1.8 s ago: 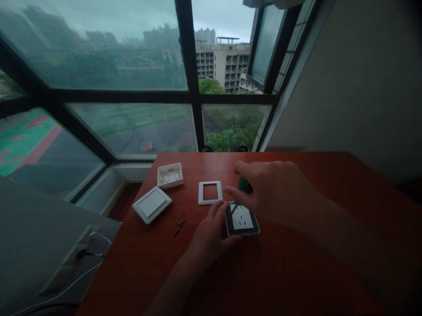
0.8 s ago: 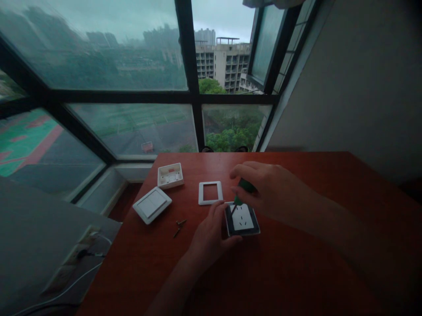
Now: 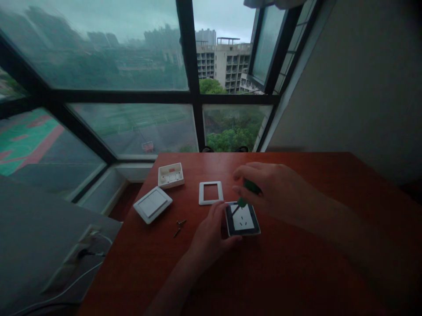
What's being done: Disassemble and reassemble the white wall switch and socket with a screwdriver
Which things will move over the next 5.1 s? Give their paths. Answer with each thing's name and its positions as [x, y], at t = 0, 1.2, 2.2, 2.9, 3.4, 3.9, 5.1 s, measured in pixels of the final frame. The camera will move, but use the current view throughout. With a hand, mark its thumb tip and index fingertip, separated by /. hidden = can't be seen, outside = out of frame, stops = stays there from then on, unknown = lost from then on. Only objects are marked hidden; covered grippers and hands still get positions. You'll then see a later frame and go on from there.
green-handled screwdriver: [245, 197] [243, 195] [240, 190] [240, 192] [243, 193] [244, 192] [284, 215]
left hand: [238, 239]/[232, 205] [238, 235]/[233, 205] [237, 235]/[233, 206] [237, 235]/[232, 206] [237, 236]/[231, 206] [237, 236]/[232, 206] [226, 215]/[225, 221]
right hand: [240, 189]/[235, 184] [237, 190]/[233, 182] [240, 191]/[228, 174] [240, 194]/[232, 180] [239, 190]/[236, 180] [242, 189]/[239, 181] [299, 205]/[298, 205]

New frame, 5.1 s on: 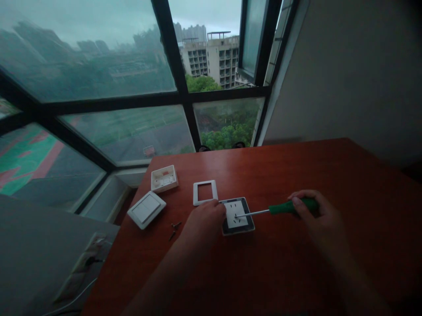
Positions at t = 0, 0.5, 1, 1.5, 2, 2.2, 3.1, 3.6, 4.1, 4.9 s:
green-handled screwdriver: [280, 209] [278, 211] [278, 211] [279, 211] [277, 211] [275, 211] [311, 222] [259, 220] [243, 223] [247, 225]
white socket module with dark rim: [237, 215] [235, 215] [236, 215] [236, 215] [236, 218] [236, 218] [230, 220] [214, 221] [225, 222] [226, 222]
left hand: [223, 214]/[223, 220] [219, 216]/[223, 221] [223, 215]/[222, 220] [220, 215]/[222, 217] [223, 220]/[224, 220] [224, 220]/[223, 219] [214, 223]/[216, 223] [202, 230]/[202, 231] [211, 232]/[215, 233] [213, 231]/[218, 234]
right hand: [294, 198]/[294, 198] [291, 201]/[293, 201] [291, 202]/[293, 201] [292, 202]/[294, 200] [289, 202]/[290, 200] [287, 203]/[287, 199] [318, 191]/[323, 190] [242, 216]/[238, 219] [232, 223]/[227, 215] [234, 225]/[228, 218]

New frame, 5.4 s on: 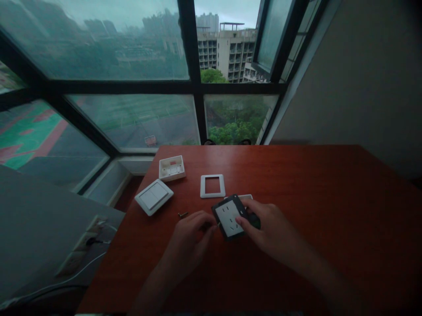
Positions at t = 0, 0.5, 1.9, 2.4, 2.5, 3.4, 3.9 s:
green-handled screwdriver: [255, 221] [249, 222] [248, 221] [250, 221] [251, 220] [261, 212] [247, 183]
white socket module with dark rim: [229, 218] [230, 215] [227, 218] [226, 218] [226, 217] [213, 224] [214, 224]
white plastic mounting box: [245, 200] [245, 200] [245, 200] [245, 200] [245, 200] [240, 210] [227, 181]
metal screw: [217, 226] [208, 227] [184, 235] hidden hidden hidden hidden
left hand: [213, 227]/[217, 231] [201, 229]/[205, 232] [181, 238]/[184, 234] [185, 223]/[186, 221] [195, 224]/[194, 216] [203, 227]/[199, 205] [213, 204]/[211, 183]
right hand: [239, 218]/[232, 210] [237, 218]/[232, 210] [234, 221]/[229, 211] [235, 220]/[230, 211] [235, 220]/[229, 211] [255, 210]/[247, 198] [241, 182]/[235, 171]

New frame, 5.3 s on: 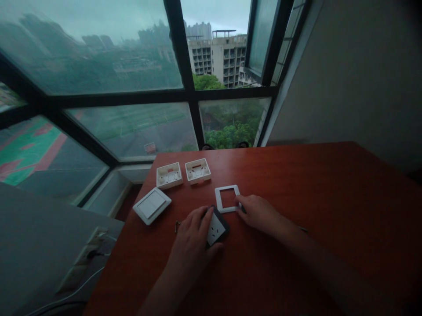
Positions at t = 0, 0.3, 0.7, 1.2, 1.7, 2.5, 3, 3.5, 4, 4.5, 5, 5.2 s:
green-handled screwdriver: [243, 209] [247, 206] [258, 209] [241, 228] [243, 213] [247, 203] [251, 205] [251, 206] [248, 218] [248, 218] [245, 214] [245, 213]
white socket module with dark rim: [214, 228] [219, 221] [227, 215] [225, 215] [226, 213] [230, 213] [229, 212] [229, 212] [231, 213] [230, 213] [230, 211] [229, 207]
white square cover frame: [228, 198] [232, 196] [241, 195] [225, 215] [228, 229] [231, 213] [230, 212] [230, 212] [231, 213] [230, 213] [232, 210] [231, 206]
left hand: [215, 242]/[215, 209] [220, 234]/[224, 203] [227, 229]/[224, 195] [215, 211]/[213, 193] [221, 214]/[221, 200] [221, 214]/[218, 200] [220, 211]/[219, 199] [220, 210]/[219, 199] [223, 213]/[220, 198] [223, 216]/[219, 196] [231, 224]/[234, 196] [228, 219]/[229, 192]
right hand: [237, 210]/[238, 207] [243, 207]/[241, 206] [252, 211]/[250, 210] [239, 226]/[237, 229] [234, 219]/[235, 201] [235, 202]/[242, 207] [241, 210]/[238, 206] [239, 212]/[237, 199] [242, 229]/[232, 195] [241, 228]/[232, 194] [239, 223]/[230, 192] [240, 221]/[231, 189]

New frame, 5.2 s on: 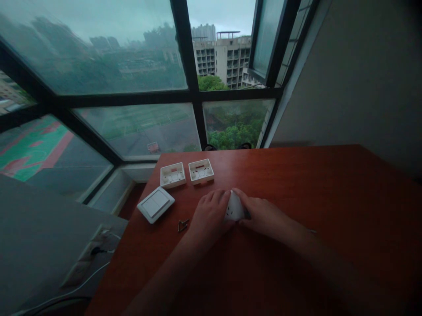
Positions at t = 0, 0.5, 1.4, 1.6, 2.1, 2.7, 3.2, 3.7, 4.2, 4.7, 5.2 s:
green-handled screwdriver: [248, 214] [273, 190] [244, 199] [228, 195] [209, 185] stops
white socket module with dark rim: [231, 208] [197, 197] [189, 194] [186, 195] stops
white square cover frame: [233, 207] [199, 197] [191, 194] [186, 195] stops
left hand: [230, 220]/[231, 193] [203, 202]/[194, 190] [194, 199]/[186, 187] [210, 209]/[208, 207] [235, 235]/[236, 237] [245, 213]/[245, 214] stops
right hand: [242, 222]/[233, 190] [261, 190]/[252, 166] [249, 211]/[244, 196] [229, 210]/[225, 193] [232, 204]/[227, 196] [241, 203]/[245, 211] stops

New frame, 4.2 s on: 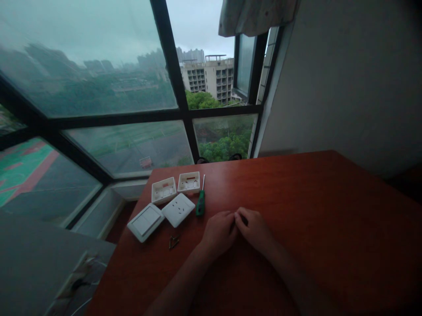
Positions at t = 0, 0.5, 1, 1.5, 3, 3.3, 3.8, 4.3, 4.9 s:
left hand: [236, 224]/[238, 225] [236, 224]/[239, 225] [236, 224]/[238, 225] [236, 224]/[238, 225] [235, 224]/[238, 226] [236, 224]/[239, 225] [236, 226]/[239, 225] [218, 215]/[221, 218] [209, 200]/[203, 200]
right hand: [237, 215]/[239, 225] [237, 216]/[239, 225] [236, 216]/[238, 225] [236, 215]/[239, 225] [236, 216]/[239, 225] [236, 216]/[239, 225] [236, 216]/[238, 225] [218, 210]/[219, 206] [221, 203]/[221, 197]

